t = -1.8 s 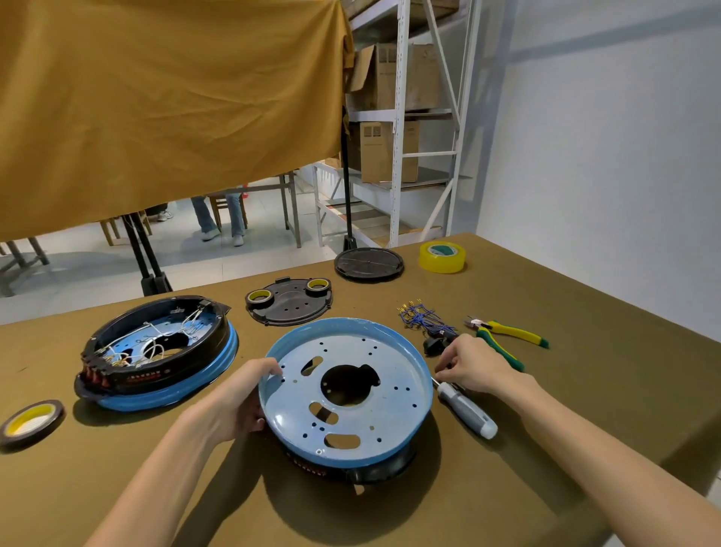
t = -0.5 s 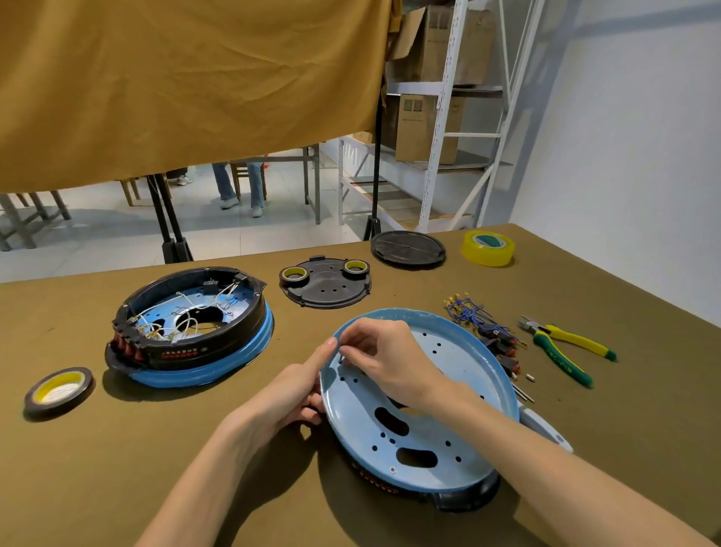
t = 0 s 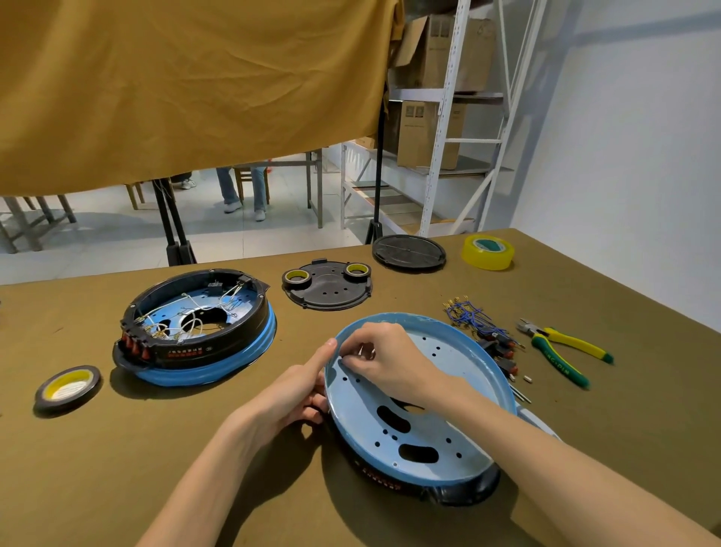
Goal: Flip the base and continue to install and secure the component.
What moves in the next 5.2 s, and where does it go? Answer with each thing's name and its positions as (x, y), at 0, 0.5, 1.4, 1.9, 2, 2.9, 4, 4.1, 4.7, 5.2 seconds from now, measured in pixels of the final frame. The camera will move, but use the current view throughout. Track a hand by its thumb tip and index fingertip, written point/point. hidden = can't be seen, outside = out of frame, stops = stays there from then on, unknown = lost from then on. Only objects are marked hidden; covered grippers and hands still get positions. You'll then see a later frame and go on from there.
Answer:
round blue and black appliance base: (420, 407) (420, 408) (421, 409) (421, 410) (422, 408) (421, 409) (419, 409) (420, 407) (443, 354) (421, 348)
long silver screw: hidden hidden (361, 385) (357, 383) (341, 365) (343, 363) hidden hidden hidden hidden
left hand: (338, 339)/(344, 390) (337, 339)/(345, 387) (331, 348)/(350, 386) (328, 347)/(350, 377) (332, 346)/(351, 382) (336, 345)/(353, 381) (349, 372)/(344, 392) (353, 350)/(353, 387) (339, 345)/(361, 334) (338, 347)/(352, 332)
right hand: (346, 355)/(335, 354) (342, 356)/(335, 356) (345, 355)/(336, 356) (341, 361)/(334, 363) (346, 357)/(337, 358) (343, 355)/(343, 358) (359, 366)/(351, 358) (354, 358)/(353, 354) (393, 318)/(379, 318) (373, 327)/(368, 316)

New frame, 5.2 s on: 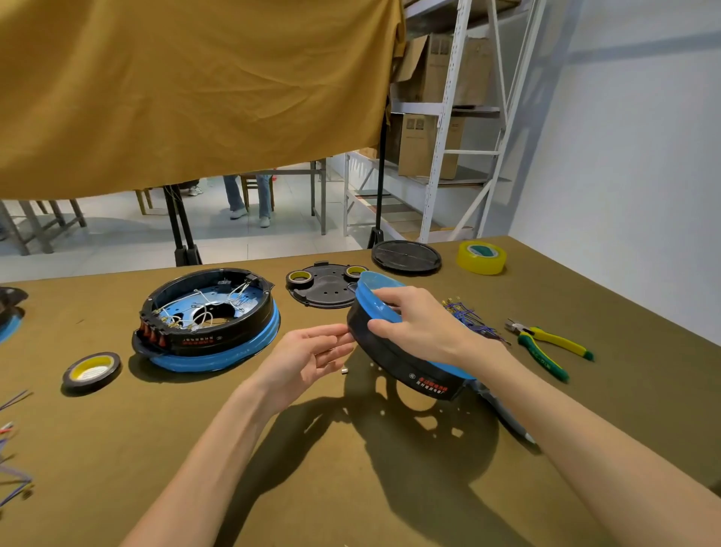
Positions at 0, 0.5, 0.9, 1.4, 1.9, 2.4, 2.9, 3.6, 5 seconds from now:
round blue and black appliance base: (410, 337) (430, 319) (445, 320) (462, 319) (467, 320) (458, 314) (451, 315) (445, 305) (382, 344)
small silver sleeve nut: (345, 370) (377, 338) (406, 309) (446, 269) (457, 267) (451, 265) (455, 261) (425, 264) hidden
left hand: (336, 337)/(349, 324) (347, 367)/(348, 363) (395, 286)/(399, 276) (443, 276)/(446, 267) (453, 273)/(454, 262) (445, 272)/(445, 260) (453, 265)/(453, 259) (420, 275)/(415, 259) (328, 340)/(320, 352)
right hand: (367, 318)/(363, 308) (405, 293)/(403, 266) (460, 269)/(460, 249) (470, 274)/(489, 244) (472, 278)/(495, 230) (462, 279)/(490, 226) (469, 292)/(487, 239) (435, 302)/(466, 239) (329, 394)/(330, 322)

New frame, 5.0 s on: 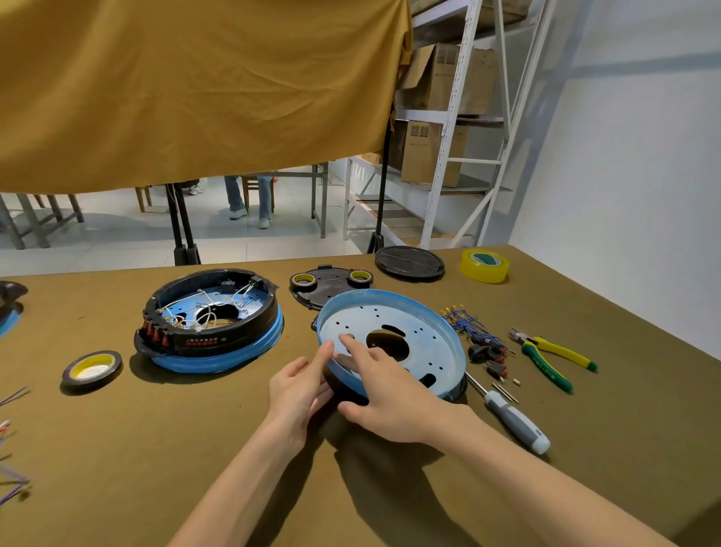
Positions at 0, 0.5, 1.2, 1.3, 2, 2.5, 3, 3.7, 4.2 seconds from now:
round blue and black appliance base: (390, 350) (412, 388) (419, 409) (420, 407) (420, 412) (394, 399) (385, 392) (394, 398) (398, 400)
gray and white screwdriver: (510, 416) (510, 416) (510, 416) (510, 416) (510, 416) (510, 416) (501, 398) (415, 321) (378, 295)
long silver screw: hidden (339, 366) (343, 373) (343, 372) (344, 378) (328, 367) (318, 367) (323, 374) (329, 375)
left hand: (335, 345)/(325, 356) (341, 355)/(334, 374) (339, 353)/(330, 379) (341, 354)/(331, 382) (345, 367)/(332, 383) (327, 354)/(325, 378) (314, 353)/(310, 372) (322, 359)/(309, 382) (324, 360)/(320, 385)
right hand: (335, 400)/(338, 327) (359, 367)/(350, 359) (341, 363)/(344, 366) (342, 363)/(342, 366) (342, 371)/(346, 371) (410, 337)/(412, 343) (495, 395)/(499, 389) (407, 302)/(417, 306) (363, 278)/(376, 275)

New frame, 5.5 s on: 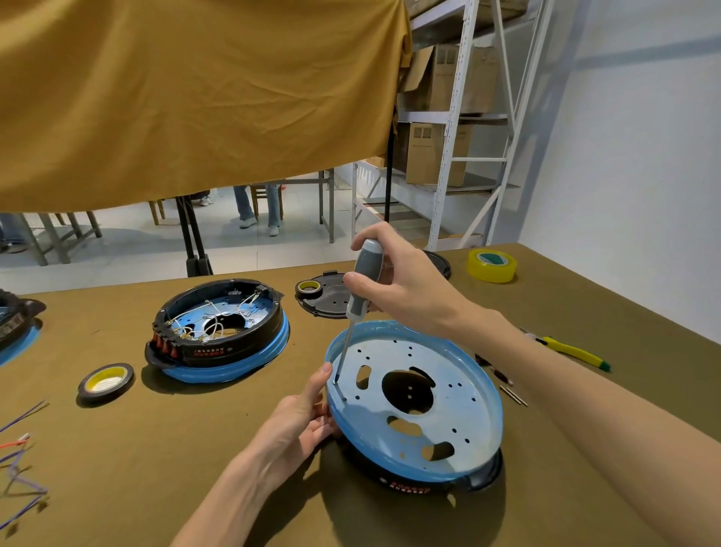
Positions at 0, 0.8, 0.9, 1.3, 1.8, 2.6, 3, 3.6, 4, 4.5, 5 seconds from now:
gray and white screwdriver: (359, 294) (359, 305) (360, 310) (361, 314) (362, 313) (355, 319) (352, 323) (353, 315) (353, 315) (362, 301) (371, 297)
left hand: (337, 369)/(340, 386) (337, 368)/(342, 386) (338, 368)/(342, 387) (338, 370)/(340, 388) (340, 371)/(336, 392) (338, 373)/(325, 393) (336, 372)/(325, 394) (336, 373)/(322, 392) (335, 372)/(321, 391) (341, 374)/(329, 393) (343, 375)/(346, 392)
right hand: (347, 277)/(355, 248) (343, 300)/(344, 270) (338, 287)/(346, 262) (334, 293)/(348, 267) (335, 284)/(354, 266) (329, 293)/(340, 266) (332, 313)/(333, 271) (344, 315)/(330, 268) (339, 305)/(346, 291) (340, 291)/(348, 277) (343, 283)/(362, 277)

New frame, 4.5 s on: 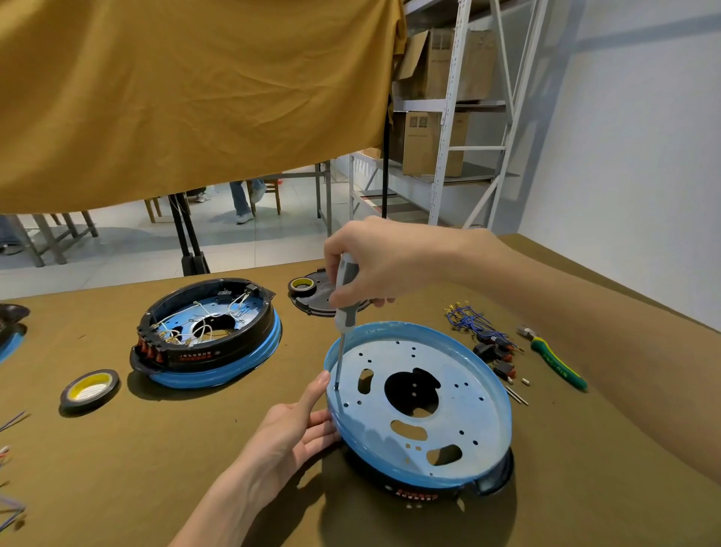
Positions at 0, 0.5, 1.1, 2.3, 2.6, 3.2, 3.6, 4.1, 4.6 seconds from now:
gray and white screwdriver: (346, 305) (354, 300) (351, 301) (348, 307) (353, 312) (351, 312) (348, 316) (350, 320) (462, 313)
left hand: (331, 378)/(320, 396) (333, 379)/(338, 395) (335, 382)/(335, 392) (333, 379)/(334, 391) (333, 381)/(338, 390) (334, 382)/(335, 390) (335, 383)/(336, 394) (337, 383)/(337, 395) (334, 376)/(329, 388)
right hand: (326, 292)/(334, 277) (328, 283)/(349, 276) (338, 307)/(340, 282) (331, 305)/(342, 286) (343, 321)/(353, 297) (344, 330)/(343, 297) (344, 333)/(349, 309) (341, 341)/(353, 317) (456, 321)/(476, 313)

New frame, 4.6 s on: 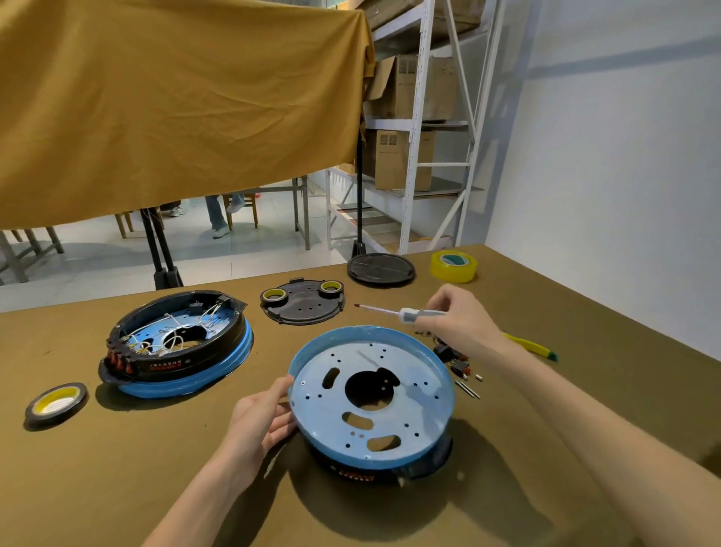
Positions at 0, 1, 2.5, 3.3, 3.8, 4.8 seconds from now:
round blue and black appliance base: (371, 403) (350, 396) (356, 391) (354, 391) (350, 392) (347, 397)
gray and white screwdriver: (413, 315) (424, 349) stops
left hand: (298, 378)/(295, 389) (286, 393)/(296, 384) (387, 423)/(383, 409) (394, 426)/(391, 416) (399, 415)/(378, 411) (407, 350)/(413, 351)
right hand: (408, 322)/(427, 315) (466, 380)/(469, 375) (424, 350)/(427, 354) (479, 371)/(483, 378) (420, 354)/(420, 359) (433, 360)/(434, 355)

